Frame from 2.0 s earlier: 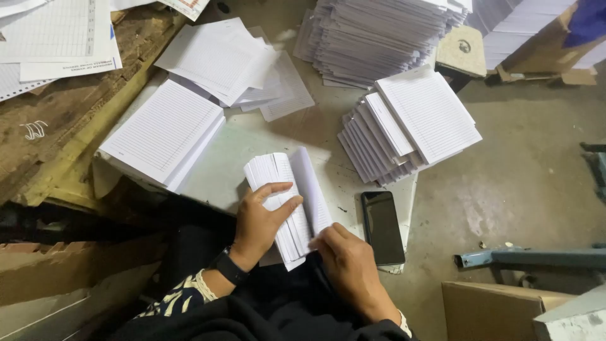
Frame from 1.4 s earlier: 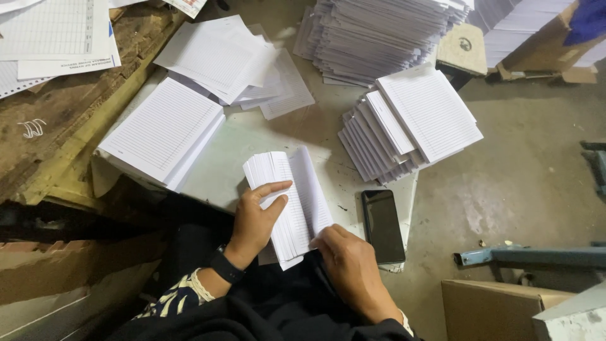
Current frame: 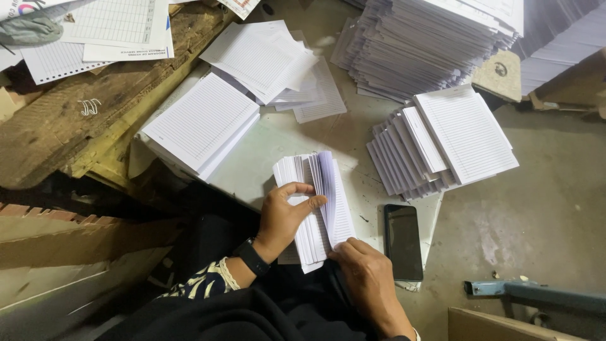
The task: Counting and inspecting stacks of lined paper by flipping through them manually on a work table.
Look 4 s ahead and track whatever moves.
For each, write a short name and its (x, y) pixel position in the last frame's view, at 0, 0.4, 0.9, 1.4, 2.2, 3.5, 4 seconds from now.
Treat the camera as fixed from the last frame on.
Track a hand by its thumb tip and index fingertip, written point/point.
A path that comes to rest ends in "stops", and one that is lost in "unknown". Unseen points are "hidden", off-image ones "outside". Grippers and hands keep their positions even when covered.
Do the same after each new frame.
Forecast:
left hand: (324, 199)/(314, 192) (317, 194)/(312, 200) (307, 194)/(312, 181) (327, 200)/(313, 186) (308, 194)/(300, 191) (327, 198)/(313, 185) (325, 197)/(314, 188)
right hand: (336, 252)/(339, 261) (338, 251)/(349, 260) (334, 255)/(338, 263) (336, 254)/(338, 261) (341, 246)/(356, 257) (335, 254)/(337, 261) (334, 253)/(340, 264)

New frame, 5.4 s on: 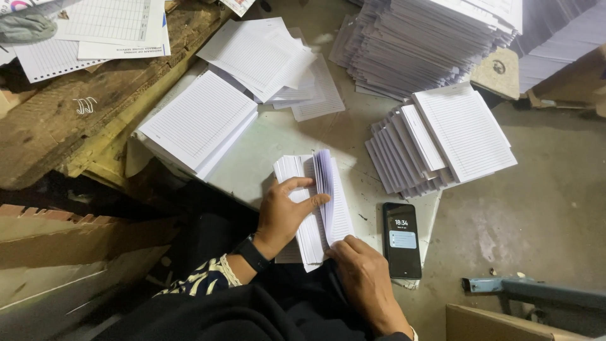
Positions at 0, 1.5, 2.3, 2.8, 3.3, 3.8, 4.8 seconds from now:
counted bundle of lined paper: (312, 207) (314, 207) (313, 208) (313, 209) (312, 208) (313, 210) (361, 214)
left hand: (328, 199)/(312, 183) (328, 199)/(313, 181) (323, 195)/(312, 184) (309, 192)/(301, 189) (327, 197)/(313, 182) (323, 194)/(313, 182) (328, 201)/(313, 156)
right hand: (334, 252)/(335, 260) (332, 254)/(336, 260) (334, 254)/(337, 263) (339, 247)/(352, 256) (334, 255)/(332, 261) (333, 253)/(333, 261) (342, 210)/(331, 201)

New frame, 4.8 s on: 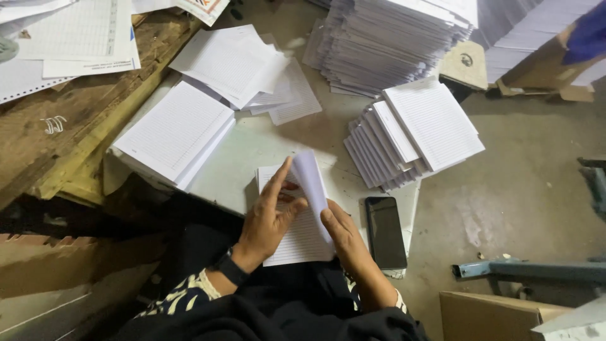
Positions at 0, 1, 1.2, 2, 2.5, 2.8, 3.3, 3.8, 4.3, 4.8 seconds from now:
counted bundle of lined paper: (311, 197) (324, 212) (318, 207) (348, 185) (444, 116) (432, 113) (443, 118) stops
left hand: (305, 197)/(288, 156) (295, 207)/(284, 196) (293, 206)/(281, 193) (320, 191)/(307, 173) (391, 114)/(382, 108) (378, 114)/(371, 109) (356, 113)/(345, 109) (247, 182)/(246, 175) (250, 184)/(252, 179) (250, 184)/(253, 180)
right hand: (321, 206)/(311, 199) (324, 210)/(331, 199) (315, 207)/(327, 193) (356, 201)/(361, 193) (430, 132)/(436, 134) (424, 139)/(423, 144) (365, 233)/(398, 211) (371, 230)/(400, 216) (384, 230)/(399, 214) (405, 223)/(391, 211)

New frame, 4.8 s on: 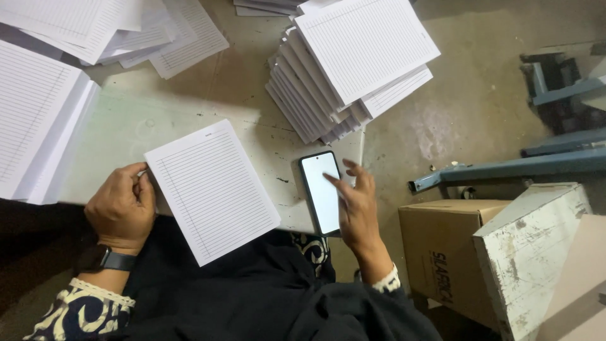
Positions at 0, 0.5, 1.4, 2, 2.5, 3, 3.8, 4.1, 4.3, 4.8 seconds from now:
right hand: (341, 187)/(326, 175) (337, 215)/(320, 205) (355, 227)/(335, 219) (360, 222)/(338, 212) (360, 210)/(350, 194) (353, 205)/(340, 193) (362, 201)/(346, 185) (360, 206)/(342, 195) (358, 210)/(339, 195) (345, 185)/(330, 169)

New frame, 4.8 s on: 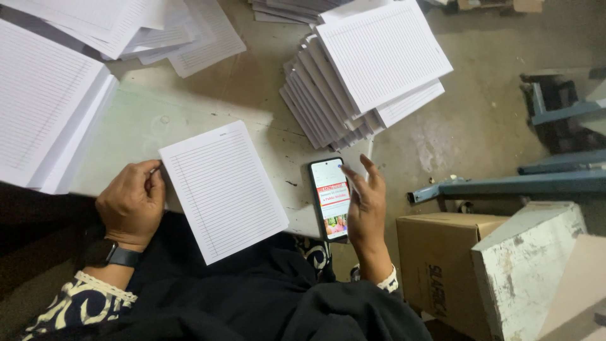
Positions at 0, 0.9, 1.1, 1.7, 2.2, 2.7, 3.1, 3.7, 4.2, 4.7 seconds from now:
right hand: (355, 186)/(341, 169) (368, 215)/(344, 203) (370, 218)/(343, 210) (356, 234)/(333, 238) (365, 228)/(344, 224) (354, 207)/(337, 202) (348, 181)/(334, 168) (353, 185)/(340, 175) (358, 186)/(348, 176) (358, 188)/(347, 179)

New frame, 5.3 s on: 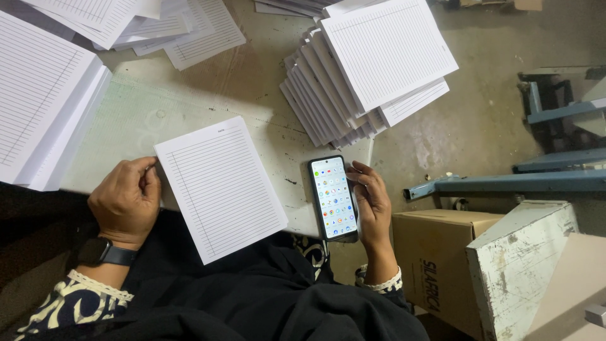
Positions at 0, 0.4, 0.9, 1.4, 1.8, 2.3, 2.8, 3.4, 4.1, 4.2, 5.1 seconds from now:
right hand: (358, 188)/(348, 178) (358, 187)/(347, 178) (354, 190)/(341, 187) (353, 199)/(336, 197) (355, 209)/(337, 206) (366, 216)/(348, 210) (364, 227)/(347, 220) (365, 239)/(343, 220) (362, 239)/(339, 221) (361, 239)/(337, 222) (362, 223)/(344, 204)

